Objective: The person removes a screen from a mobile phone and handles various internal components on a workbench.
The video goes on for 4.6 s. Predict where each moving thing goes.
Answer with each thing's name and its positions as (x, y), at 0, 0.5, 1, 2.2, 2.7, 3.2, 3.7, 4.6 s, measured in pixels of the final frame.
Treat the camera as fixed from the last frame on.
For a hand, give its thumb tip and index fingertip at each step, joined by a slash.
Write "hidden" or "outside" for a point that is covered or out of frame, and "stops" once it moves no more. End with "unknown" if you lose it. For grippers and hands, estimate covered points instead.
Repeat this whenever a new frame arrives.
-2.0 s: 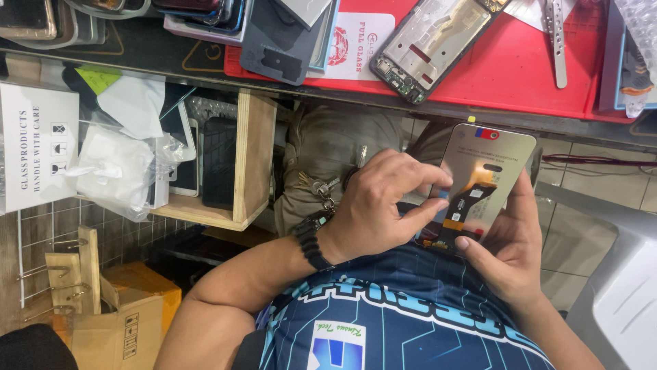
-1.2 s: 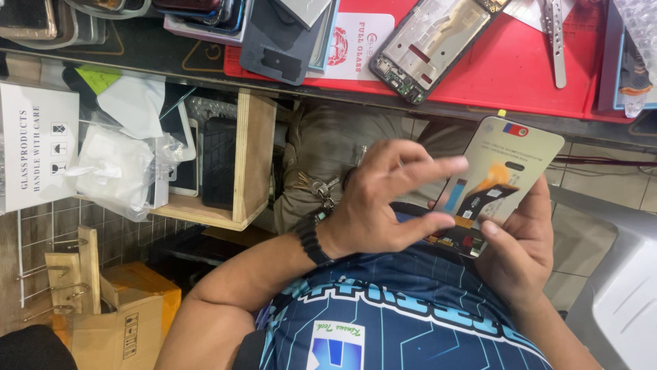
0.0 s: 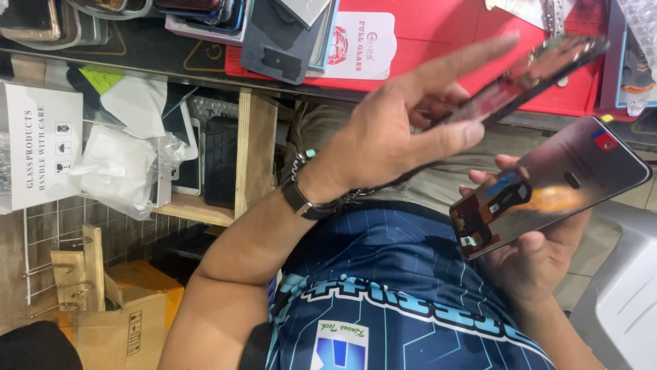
phone screen panel with flex cable: (549, 188) (503, 192) (514, 189) (539, 190) (529, 179) (518, 174) (511, 176) (511, 175)
phone chassis with exposed circuit board: (513, 90) (464, 126) (477, 155) (519, 177) (520, 166) (507, 160) (492, 162) (484, 162)
left hand: (475, 139)/(486, 46) (448, 162)/(449, 90) (460, 197)/(474, 119) (459, 269)/(461, 170) (440, 216)/(457, 195) (443, 213)/(448, 189) (433, 204)/(430, 191) (435, 205)/(430, 191)
right hand: (529, 236)/(559, 174) (473, 239)/(509, 175) (503, 231)/(527, 158) (526, 200)/(549, 139) (515, 183)/(534, 144) (497, 180)/(528, 139) (484, 188)/(520, 147) (487, 195)/(523, 146)

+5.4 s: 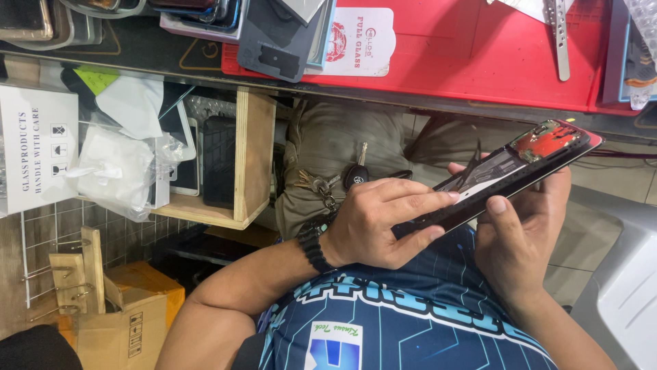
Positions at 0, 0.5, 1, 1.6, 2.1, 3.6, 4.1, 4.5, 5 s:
phone screen panel with flex cable: (518, 185) (517, 198) (496, 200) (468, 191) (465, 185) (445, 166) (435, 146) hidden hidden
phone chassis with exposed circuit board: (497, 175) (493, 184) (472, 186) (454, 183) (459, 184) (443, 166) (433, 147) (493, 160) (530, 171)
left hand: (441, 231)/(453, 196) (452, 234)/(437, 152) (487, 232)/(483, 108) (466, 220)/(470, 120) (458, 199)/(470, 129) (431, 148)/(439, 104) (414, 121)/(414, 79) (446, 186)/(437, 75) (489, 270)/(502, 242)
right hand: (492, 198)/(531, 149) (485, 225)/(522, 154) (454, 237)/(497, 159) (433, 237)/(460, 168) (429, 220)/(481, 166) (463, 205)/(504, 153) (457, 196)/(501, 161) (491, 221)/(496, 177) (546, 228)/(493, 167)

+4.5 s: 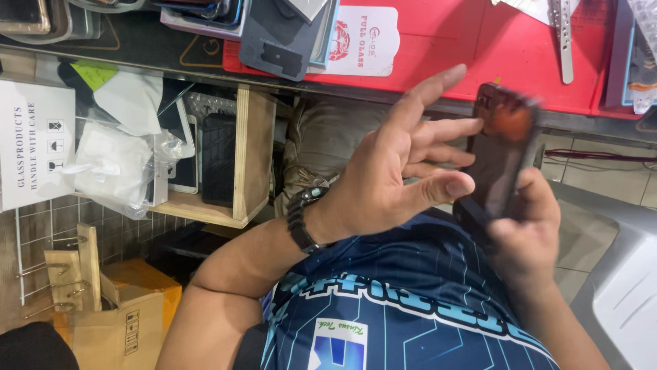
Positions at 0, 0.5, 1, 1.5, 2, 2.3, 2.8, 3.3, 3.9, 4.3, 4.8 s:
phone chassis with exposed circuit board: (497, 162) (536, 174) (536, 174) (539, 176) (537, 179) (541, 176) (541, 175) (543, 174) (546, 174) (545, 176) (547, 179)
left hand: (454, 189)/(445, 75) (493, 273)/(507, 245) (474, 261)/(492, 238) (466, 261)/(488, 225) (471, 256)/(479, 230) (470, 236)/(482, 227) (465, 220)/(476, 216) (465, 216)/(472, 208) (465, 215)/(469, 202) (463, 220)/(465, 209) (464, 212)/(474, 205)
right hand: (494, 223)/(499, 179) (550, 232)/(496, 169) (525, 236)/(499, 170) (511, 241)/(490, 173) (517, 243)/(499, 182) (536, 236)/(502, 163) (522, 232)/(505, 191) (511, 222)/(502, 176) (508, 221)/(503, 179) (506, 222)/(504, 169) (506, 221)/(510, 182)

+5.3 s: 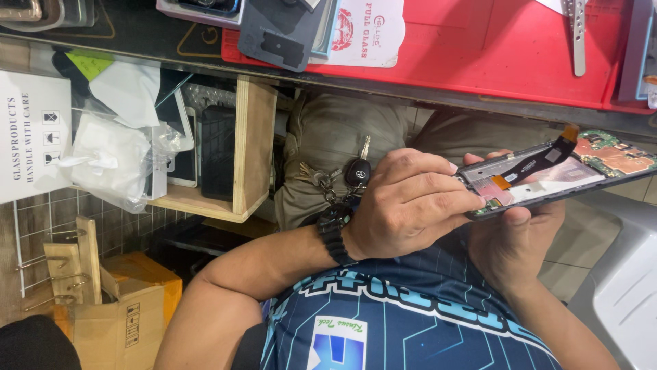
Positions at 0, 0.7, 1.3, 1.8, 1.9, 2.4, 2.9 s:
phone chassis with exposed circuit board: (552, 174) (553, 175) (547, 177) (553, 179) (553, 181) (534, 174) (470, 187)
left hand: (470, 216)/(477, 202) (468, 209)/(478, 203) (469, 227)/(473, 215) (469, 226)/(480, 221) (473, 231)/(476, 221) (470, 269)/(472, 179) (451, 173)/(445, 87)
right hand: (518, 219)/(516, 179) (514, 216)/(511, 174) (522, 223)/(515, 162) (516, 229)/(525, 162) (517, 229)/(528, 160) (532, 232)/(499, 173) (492, 233)/(448, 189)

